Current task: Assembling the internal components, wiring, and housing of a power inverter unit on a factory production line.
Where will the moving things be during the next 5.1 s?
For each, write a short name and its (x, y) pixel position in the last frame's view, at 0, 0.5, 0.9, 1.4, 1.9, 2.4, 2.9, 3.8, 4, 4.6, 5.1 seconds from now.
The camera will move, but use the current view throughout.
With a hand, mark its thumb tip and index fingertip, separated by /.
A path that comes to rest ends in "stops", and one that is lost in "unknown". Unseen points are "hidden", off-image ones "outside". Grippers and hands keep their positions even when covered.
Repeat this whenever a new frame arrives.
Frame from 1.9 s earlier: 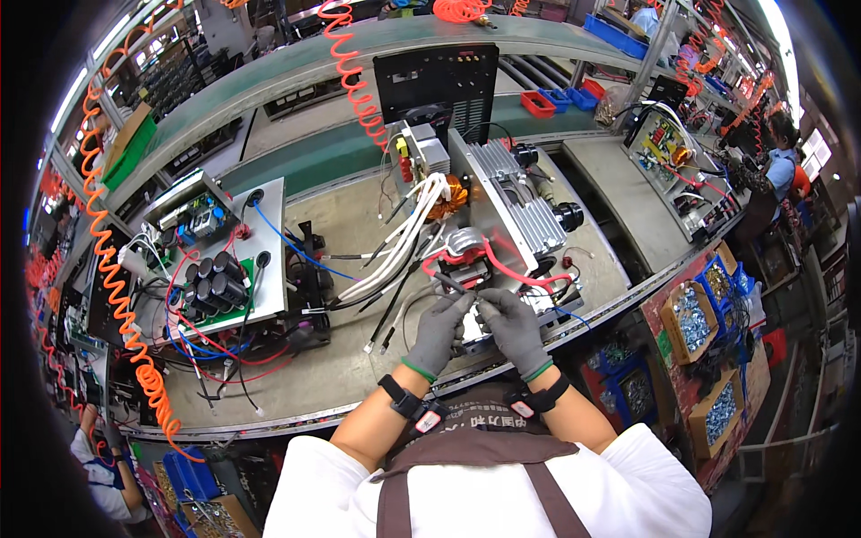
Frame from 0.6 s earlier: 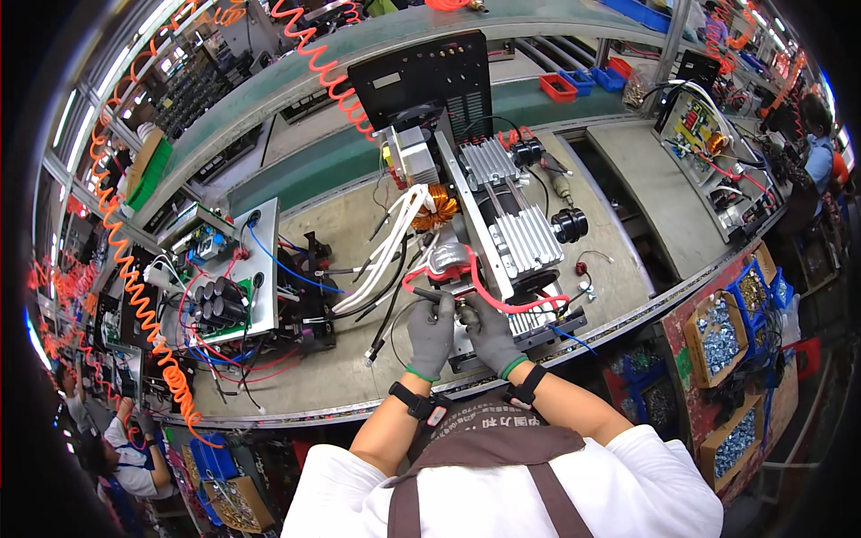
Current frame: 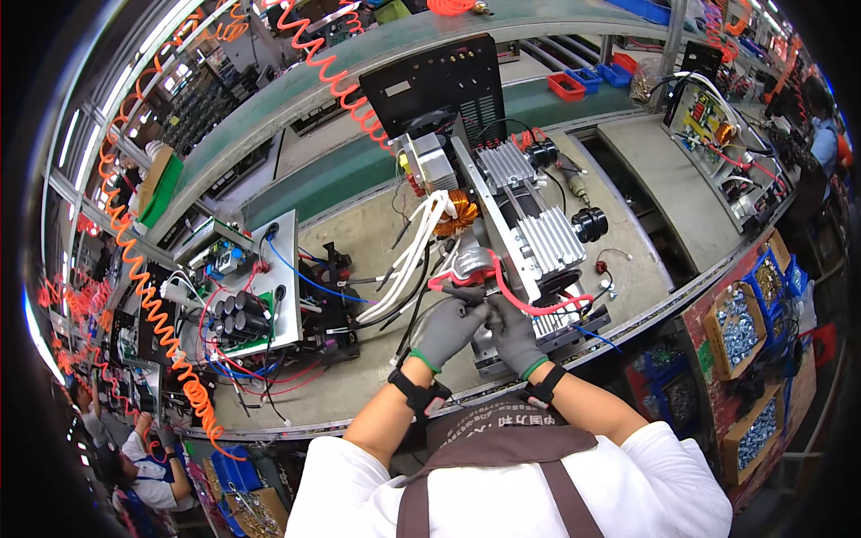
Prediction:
pneumatic screwdriver: (572, 176) (572, 176) (572, 176) (572, 176) (572, 176) (572, 176) (572, 176) (568, 182) (602, 169) (691, 295) (565, 402)
orange-red coiled air hose: (346, 91) (346, 91) (346, 91) (346, 91) (346, 91) (346, 91) (346, 91) (289, 92) (303, 92) (600, 133) (532, 161)
red cable with black sleeve: (453, 289) (452, 293) (451, 293) (450, 293) (448, 292) (448, 293) (447, 298) (442, 317) (442, 318) (449, 295) (457, 285)
left hand: (483, 310)/(480, 309) (473, 301)/(479, 300) (484, 290)/(485, 298) (471, 307)/(478, 300) (473, 306)/(480, 293) (485, 303)/(487, 296) (484, 307)/(486, 307) (481, 320)/(481, 317) (482, 322)/(479, 318) (489, 306)/(487, 308) (486, 293)/(491, 299)
right hand: (490, 312)/(489, 302) (486, 311)/(489, 301) (486, 312)/(490, 299) (485, 314)/(487, 298) (485, 315)/(488, 297) (484, 316)/(486, 300) (529, 359)/(518, 344) (568, 190)/(565, 191) (608, 184)/(599, 182) (680, 315)/(679, 288) (548, 405)/(555, 388)

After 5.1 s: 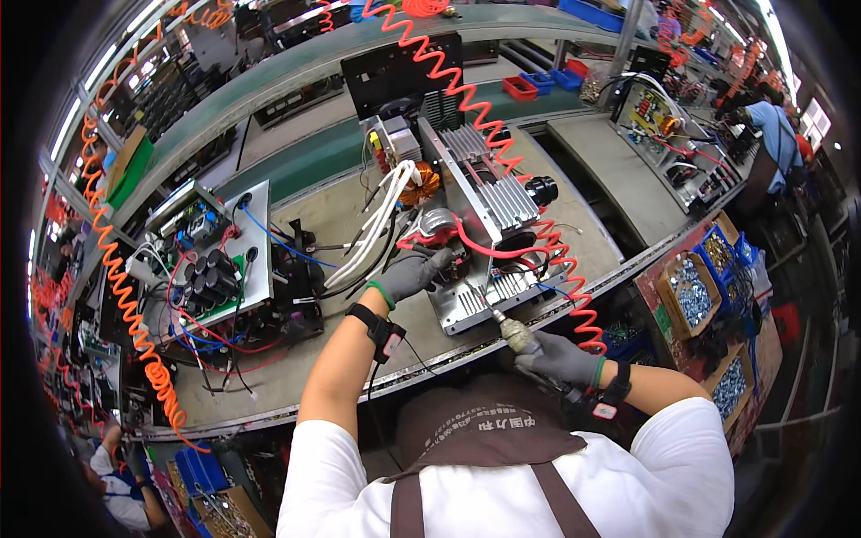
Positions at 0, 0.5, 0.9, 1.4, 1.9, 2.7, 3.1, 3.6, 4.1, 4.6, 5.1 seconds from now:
pneumatic screwdriver: (534, 352) (519, 354) (510, 360) (499, 356) (498, 354) (501, 350) (501, 350) (539, 339) (512, 289) (523, 289) (655, 221)
orange-red coiled air hose: (491, 134) (458, 136) (451, 132) (443, 133) (448, 129) (441, 123) (443, 121) (432, 118) (422, 106) (430, 107) (481, 122)
thin black wire: (418, 356) (418, 356) (418, 356) (418, 356) (418, 356) hidden hidden hidden hidden hidden (396, 278)
left hand: (450, 255)/(453, 266) (451, 254)/(458, 263) (457, 251)/(446, 269) (453, 249)/(442, 260) (450, 250)/(439, 259) (453, 248)/(446, 266) (454, 248)/(448, 262) (455, 273)/(454, 263) (454, 277)/(449, 268) (462, 282)/(451, 272) (371, 290)/(379, 284)
right hand: (517, 363)/(521, 350) (501, 359)/(504, 351) (505, 335)/(495, 359) (490, 332)/(481, 357) (487, 325)/(478, 352) (484, 333)/(485, 357) (484, 334)/(489, 359) (517, 352)/(515, 333) (495, 301)/(488, 274) (516, 316)/(505, 292) (665, 236)/(659, 215)

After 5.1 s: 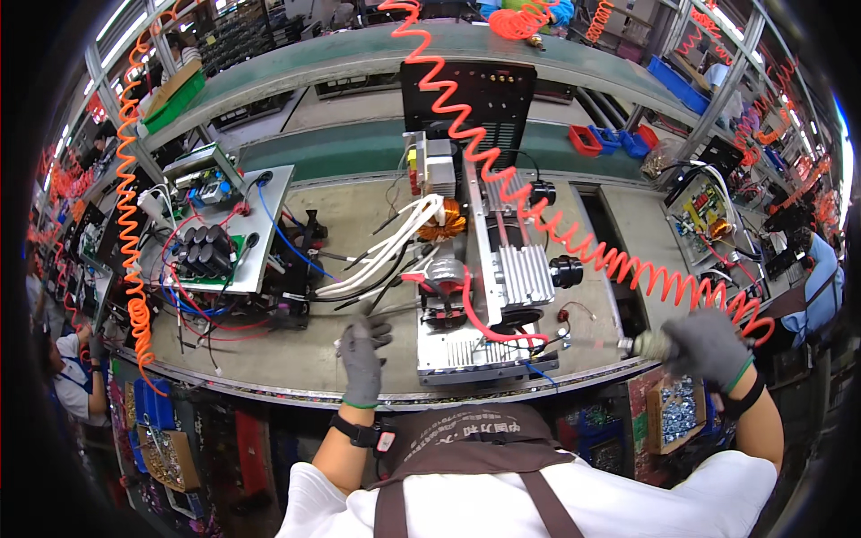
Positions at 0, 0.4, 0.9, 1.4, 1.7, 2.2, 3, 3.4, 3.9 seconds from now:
pneumatic screwdriver: (669, 347) (707, 218) (674, 168) (680, 129) (748, 49) (613, 150) (569, 227) stops
orange-red coiled air hose: (518, 199) (547, 141) (533, 132) (549, 118) (580, 46) (518, 81) (513, 99) (557, 82) (378, 95)
thin black wire: (387, 311) (387, 311) (377, 321) (390, 316) (389, 316) (401, 306) (417, 301) (405, 319) (405, 316)
left hand: (359, 315)/(371, 306) (345, 330)/(369, 336) (392, 361)/(399, 366) (393, 361)/(393, 358) (403, 369)/(406, 366) (410, 375)/(414, 374) (417, 375)/(417, 374) (406, 389)/(400, 387) (399, 340)/(362, 317)
right hand: (673, 361)/(675, 339) (709, 232)/(709, 211) (673, 186)/(675, 163) (683, 126)/(678, 111) (755, 54)/(751, 37) (608, 160)/(603, 143) (538, 127)/(541, 103) (572, 74)/(568, 60) (592, 172)/(583, 163)

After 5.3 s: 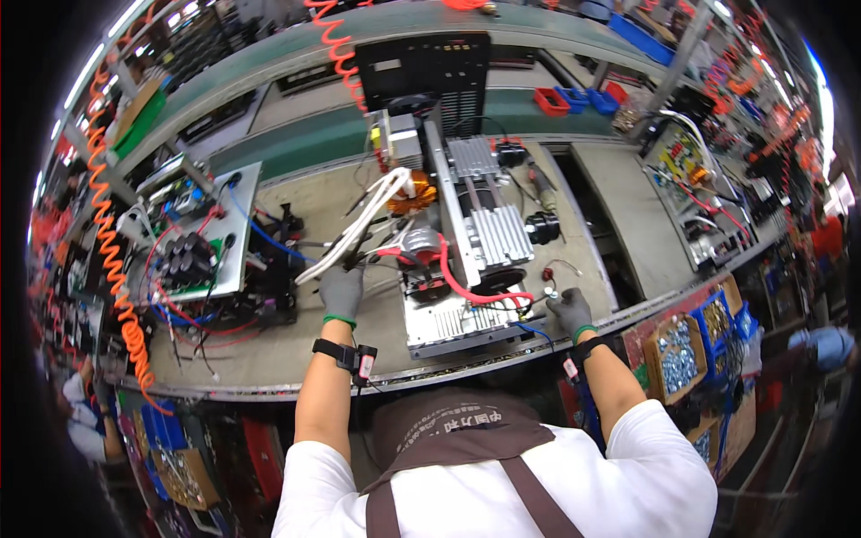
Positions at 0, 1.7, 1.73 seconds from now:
left hand: (360, 263)/(349, 260) (305, 480)/(303, 480) (298, 491)/(297, 490)
right hand: (548, 302)/(563, 295) (344, 299)/(340, 295) (345, 300)/(342, 297)

